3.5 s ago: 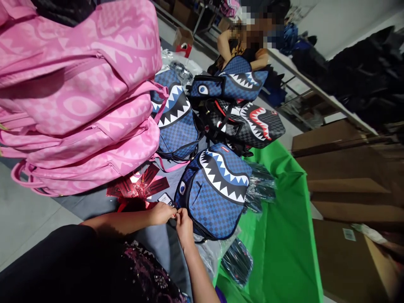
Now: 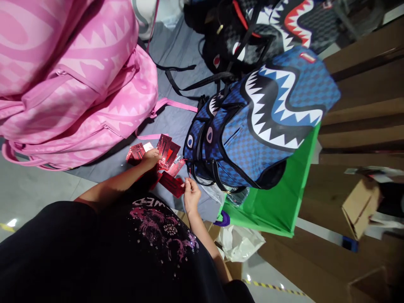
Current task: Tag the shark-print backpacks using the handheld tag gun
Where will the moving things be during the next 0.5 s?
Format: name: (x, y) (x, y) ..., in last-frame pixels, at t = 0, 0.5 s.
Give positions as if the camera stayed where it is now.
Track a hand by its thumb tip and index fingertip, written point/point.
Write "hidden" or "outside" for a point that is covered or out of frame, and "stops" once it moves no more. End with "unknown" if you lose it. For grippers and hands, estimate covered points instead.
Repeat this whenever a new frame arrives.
left hand: (161, 157)/(161, 155) (186, 178)/(187, 180)

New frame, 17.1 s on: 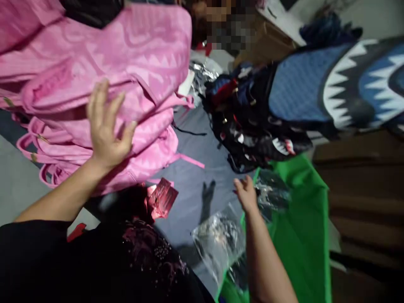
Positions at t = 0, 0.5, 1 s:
bunch of red hang tags: (161, 199) (157, 209) (169, 221)
left hand: (137, 130)/(127, 101) (160, 212)/(159, 201) (174, 219)/(175, 219)
right hand: (234, 180)/(242, 176) (194, 267)/(194, 256) (213, 281)/(219, 271)

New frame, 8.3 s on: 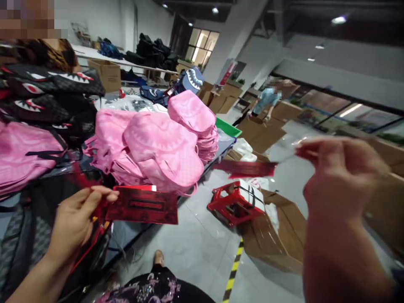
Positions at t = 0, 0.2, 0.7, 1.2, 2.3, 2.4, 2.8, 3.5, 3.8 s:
bunch of red hang tags: (136, 205) (228, 224) (325, 236) (345, 249) hidden hidden hidden hidden hidden
red hang tag with yellow label: (246, 169) (321, 250) outside outside outside outside outside outside outside
left hand: (120, 193)/(123, 192) (220, 205)/(207, 199) (324, 232)/(319, 234) (339, 239)/(335, 238) outside outside outside outside outside
right hand: (316, 139)/(299, 145) (394, 258)/(370, 257) outside outside (387, 293)/(378, 297) (370, 302)/(358, 302) outside outside outside

